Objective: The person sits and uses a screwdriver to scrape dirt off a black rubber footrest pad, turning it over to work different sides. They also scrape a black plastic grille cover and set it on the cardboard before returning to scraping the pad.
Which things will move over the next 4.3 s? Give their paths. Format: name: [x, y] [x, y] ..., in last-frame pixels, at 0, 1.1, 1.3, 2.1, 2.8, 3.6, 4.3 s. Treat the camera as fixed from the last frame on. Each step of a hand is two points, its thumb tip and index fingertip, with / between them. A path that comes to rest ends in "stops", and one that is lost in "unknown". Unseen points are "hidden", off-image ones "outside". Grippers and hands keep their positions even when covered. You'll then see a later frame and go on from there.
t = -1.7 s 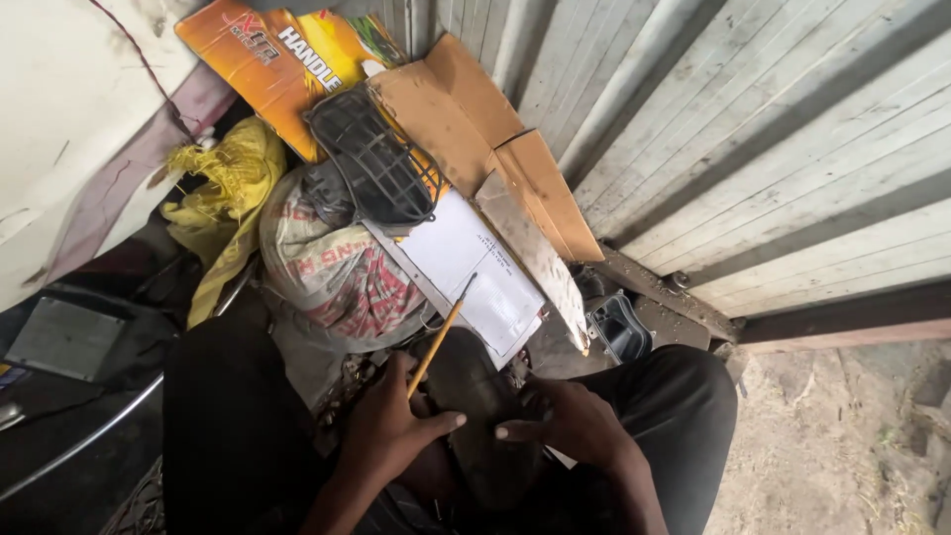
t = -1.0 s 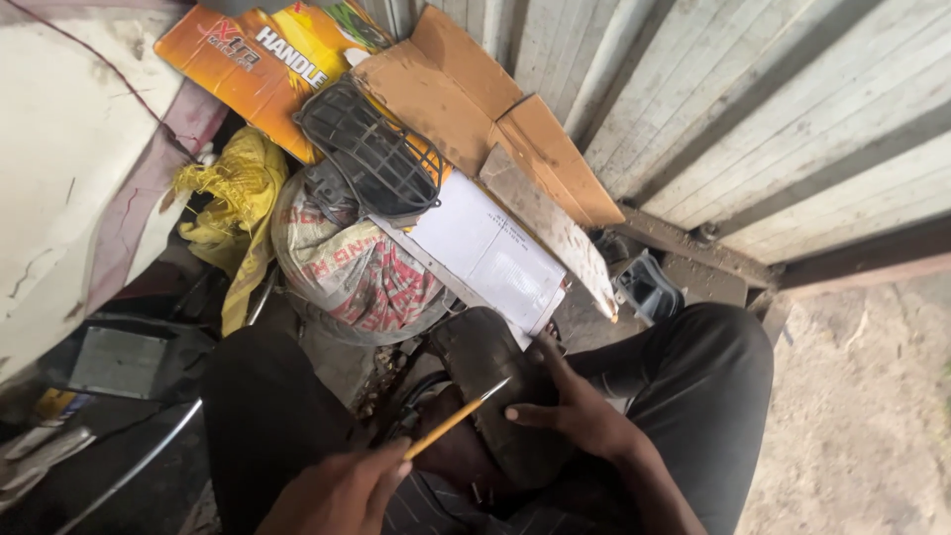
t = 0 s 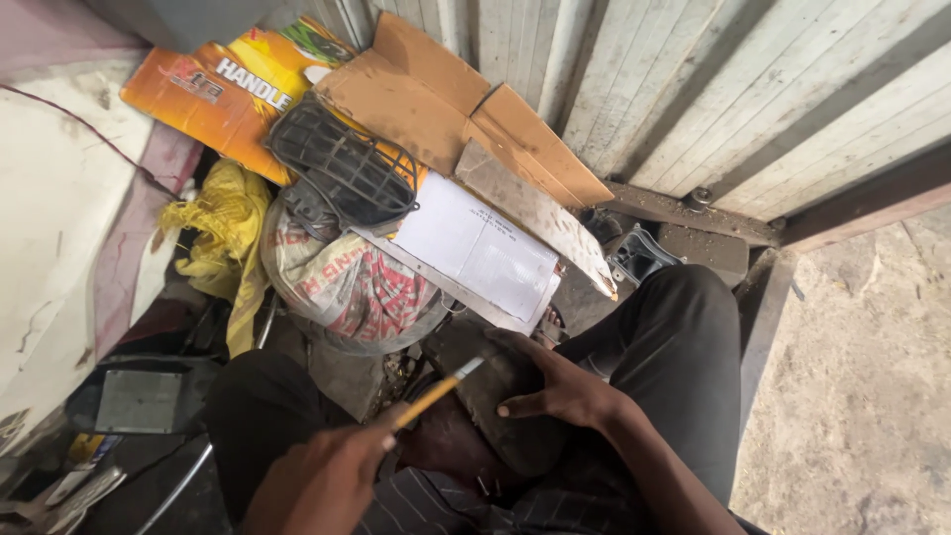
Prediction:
screwdriver with green handle and yellow shaft: [413, 410] [405, 393] [410, 404] [390, 414] [371, 432] [375, 458] [389, 455]
left hand: [374, 457]/[398, 407] [375, 444]/[389, 408] [371, 441]/[387, 400] [367, 446]/[370, 423] [349, 465]/[358, 427] [339, 504]/[357, 453] [359, 492]/[375, 455]

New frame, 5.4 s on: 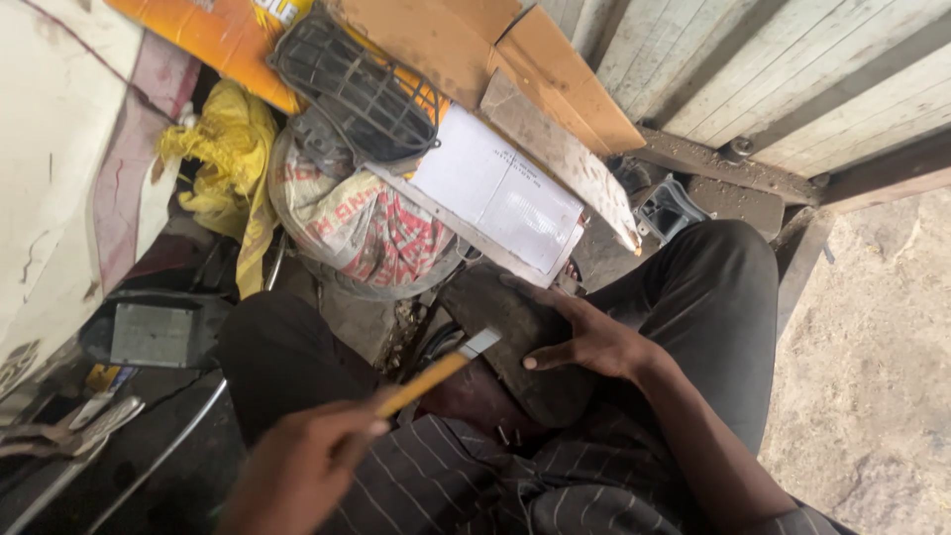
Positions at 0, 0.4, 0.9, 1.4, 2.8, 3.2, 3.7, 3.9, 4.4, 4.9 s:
screwdriver with green handle and yellow shaft: [398, 400] [380, 373] [406, 392] [388, 356] [411, 353] [401, 346] [465, 376] [427, 343] [436, 324] [471, 353]
left hand: [363, 423]/[372, 400] [359, 407]/[362, 373] [387, 431]/[402, 393] [380, 400]/[380, 379] [392, 389]/[394, 363] [384, 391]/[385, 371] [425, 416]/[439, 362] [407, 402]/[418, 363] [408, 384]/[420, 326] [429, 401]/[443, 346]
right hand: [528, 366]/[519, 286] [529, 373]/[528, 293] [529, 374]/[519, 287] [530, 378]/[524, 261] [530, 377]/[531, 266] stops

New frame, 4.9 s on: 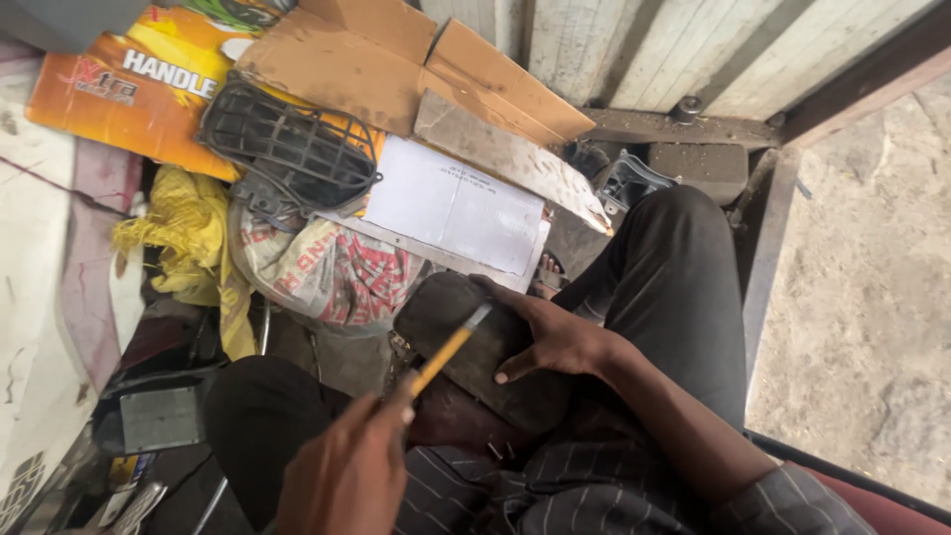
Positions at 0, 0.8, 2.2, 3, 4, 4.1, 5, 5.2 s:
screwdriver with green handle and yellow shaft: [428, 373] [369, 385] [390, 427] [351, 335] [338, 442] [340, 442] [366, 404] [356, 411]
black rubber footrest pad: [481, 348] [479, 351] [490, 336] [446, 337] [464, 340] stops
left hand: [392, 429]/[400, 371] [355, 444]/[363, 387] [361, 460]/[370, 418] [384, 352]/[388, 343] [272, 513]/[298, 452] [270, 515]/[298, 455] [305, 444]/[327, 390] [299, 458]/[322, 406]
right hand: [497, 386]/[475, 275] [499, 382]/[461, 293] [501, 360]/[467, 293] [447, 403]/[440, 398] [467, 384]/[446, 363] [468, 385]/[445, 362] [467, 409]/[449, 388] [467, 411]/[448, 387]

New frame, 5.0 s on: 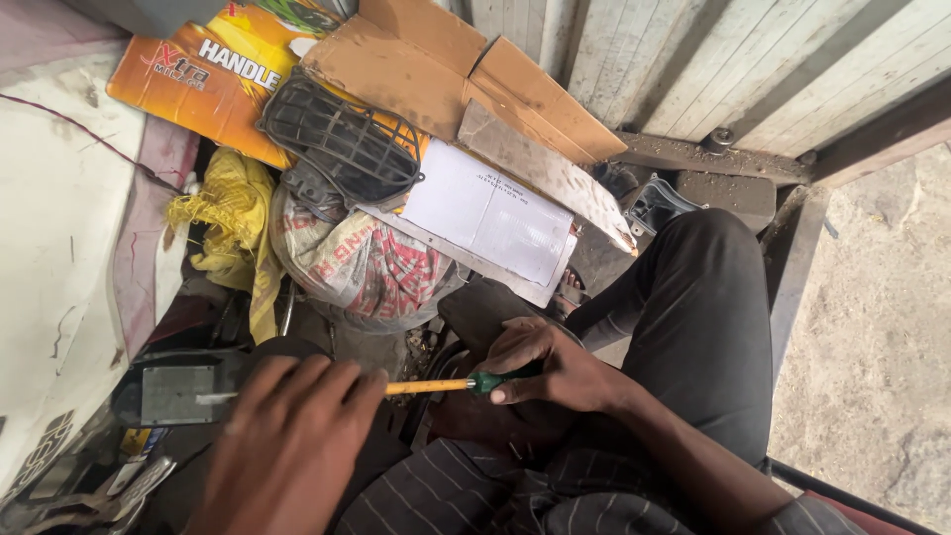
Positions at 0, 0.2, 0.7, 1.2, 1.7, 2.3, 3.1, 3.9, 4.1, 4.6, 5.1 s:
screwdriver with green handle and yellow shaft: [398, 388] [388, 395] [346, 357] [427, 353] [347, 409] [372, 363] [300, 333] [314, 335] [341, 328] [309, 329] [322, 330]
black rubber footrest pad: [496, 333] [495, 334] [496, 330] [494, 330] [509, 356] stops
left hand: [340, 419]/[364, 370] [333, 433]/[357, 386] [400, 398]/[440, 339] [404, 348]/[397, 301] [425, 391]/[440, 394] [488, 379]/[479, 372] [442, 345]/[439, 341] [451, 347]/[448, 341] [461, 349]/[457, 343] [438, 336]/[434, 332] [452, 341]/[448, 337]
right hand: [494, 403]/[476, 382] [493, 405]/[475, 380] [491, 391]/[476, 368] [501, 428]/[478, 383] [510, 391]/[483, 349] [513, 411]/[478, 330] [517, 412]/[484, 308] [516, 411]/[505, 288] stops

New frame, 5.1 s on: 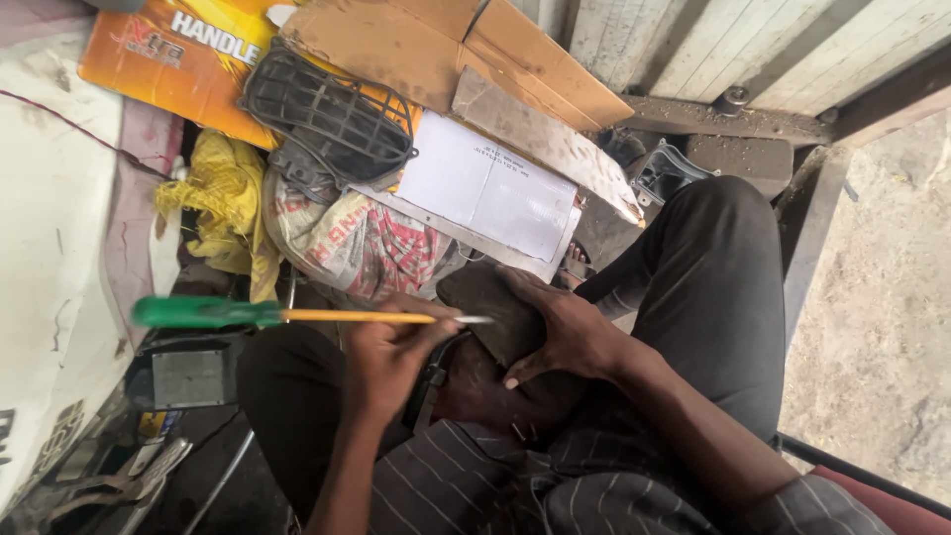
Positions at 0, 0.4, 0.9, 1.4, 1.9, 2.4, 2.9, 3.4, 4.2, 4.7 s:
screwdriver with green handle and yellow shaft: [312, 315] [326, 311] [341, 297] [321, 282] [307, 292] [329, 316] [372, 318] [371, 318] [373, 312] [349, 315]
left hand: [448, 321]/[443, 317] [459, 319]/[454, 316] [461, 311]/[457, 310] [441, 294]/[437, 291] [438, 285]/[433, 282] [471, 297]/[468, 294] [490, 316]/[487, 309] [474, 296]/[467, 291] [483, 306]/[480, 302] [480, 301]/[476, 297]
right hand: [516, 390]/[505, 262] [514, 389]/[506, 262] [512, 387]/[529, 252] [511, 388]/[519, 248] [510, 390]/[517, 247] [509, 391]/[521, 243] [510, 388]/[526, 241] [508, 384]/[531, 238] [512, 385]/[527, 247] [510, 384]/[527, 248]

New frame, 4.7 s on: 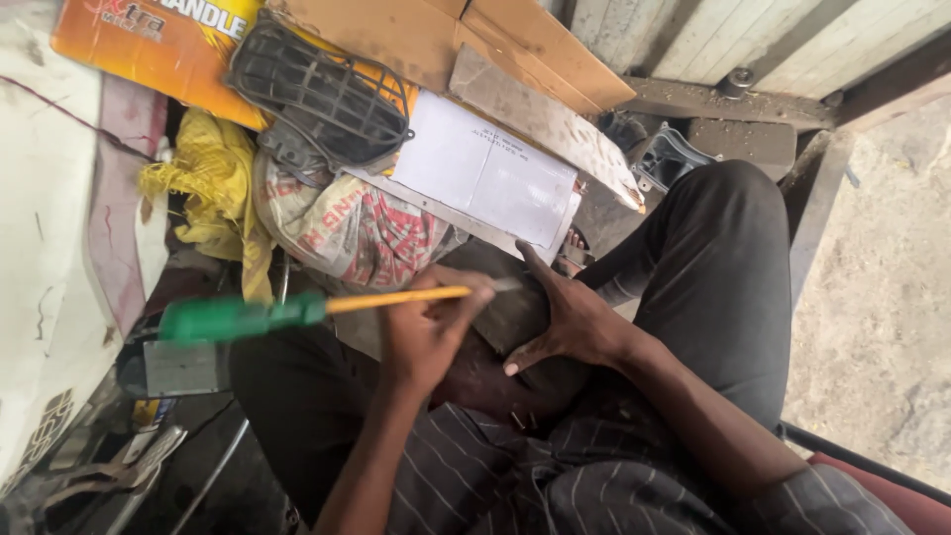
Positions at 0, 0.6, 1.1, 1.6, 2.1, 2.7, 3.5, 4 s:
screwdriver with green handle and yellow shaft: [345, 303] [364, 262] [343, 284] [315, 276] [326, 280] [329, 272] [294, 334] [274, 348]
black rubber footrest pad: [514, 318] [510, 310] [510, 309] [516, 314] [529, 312] [528, 293] [530, 311] [525, 327]
left hand: [480, 288]/[476, 284] [472, 260]/[468, 257] [463, 252]/[458, 244] [459, 281]/[455, 274] [468, 300]/[465, 295] [470, 296]/[467, 292] [447, 266]/[442, 264] [426, 265]/[422, 261]
right hand: [510, 373]/[527, 234] [508, 375]/[530, 225] [509, 379]/[527, 225] [513, 315]/[523, 244] [524, 286]/[514, 271] [538, 264]/[520, 242] [535, 277]/[521, 256] [532, 295]/[515, 276]

